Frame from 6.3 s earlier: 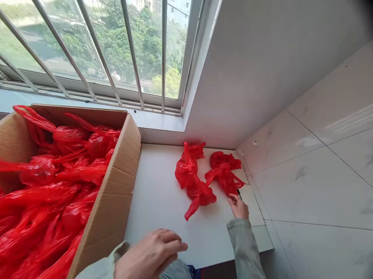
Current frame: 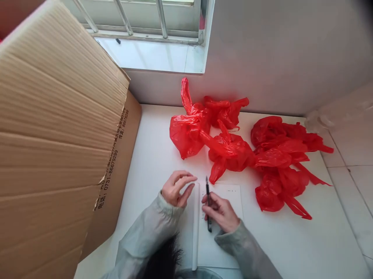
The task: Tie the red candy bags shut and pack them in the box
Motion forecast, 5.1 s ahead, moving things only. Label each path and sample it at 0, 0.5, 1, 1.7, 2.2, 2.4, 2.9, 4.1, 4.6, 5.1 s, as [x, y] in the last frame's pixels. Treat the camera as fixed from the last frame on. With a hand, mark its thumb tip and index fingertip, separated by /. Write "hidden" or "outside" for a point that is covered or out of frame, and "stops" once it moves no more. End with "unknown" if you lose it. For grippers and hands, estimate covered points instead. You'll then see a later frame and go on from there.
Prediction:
white notepad: [218, 226] [218, 226] [218, 226] [206, 212] [205, 217] [204, 204] stops
black and clear pen: [208, 205] [230, 221] [226, 223] [217, 200] [218, 203] [217, 203] [227, 234] [228, 221] [229, 224] [228, 225]
left hand: [191, 184]/[198, 178] [196, 204]/[199, 202] [191, 196]/[191, 195] [206, 243]/[205, 240] [210, 242]/[211, 240] [210, 240]/[211, 238] [208, 242]/[211, 239] [209, 240]/[214, 234] stops
right hand: [202, 207]/[203, 205] [227, 217]/[221, 185] [213, 213]/[212, 208] [205, 203]/[207, 194] [205, 207]/[204, 190] [204, 206]/[203, 189] [221, 217]/[205, 210] [202, 210]/[206, 218] [203, 211]/[209, 220] [203, 212]/[208, 220]

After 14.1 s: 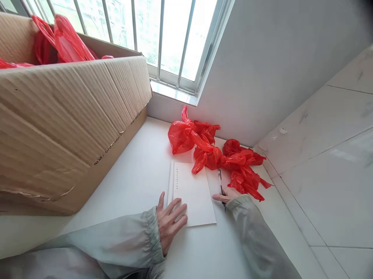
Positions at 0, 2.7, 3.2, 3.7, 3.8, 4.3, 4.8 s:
white notepad: [191, 194] hidden [274, 222] stops
black and clear pen: [222, 189] [321, 254] [279, 220] hidden hidden hidden hidden
red plastic candy bag: [182, 136] [182, 136] [182, 136] [182, 136] [182, 136] [169, 143] [173, 147]
right hand: [216, 193]/[223, 196] [309, 256]/[330, 274] [280, 225]/[286, 229] [236, 178]/[233, 174] [219, 162]/[216, 159] [174, 131]/[176, 133] [186, 139]/[187, 141]

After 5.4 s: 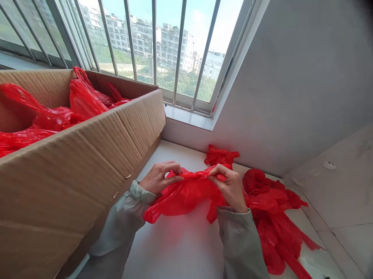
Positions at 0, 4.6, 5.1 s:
red plastic candy bag: [217, 203] [217, 203] [225, 195]
right hand: [209, 175]/[211, 180] [205, 142]/[197, 145] [223, 188]/[225, 182]

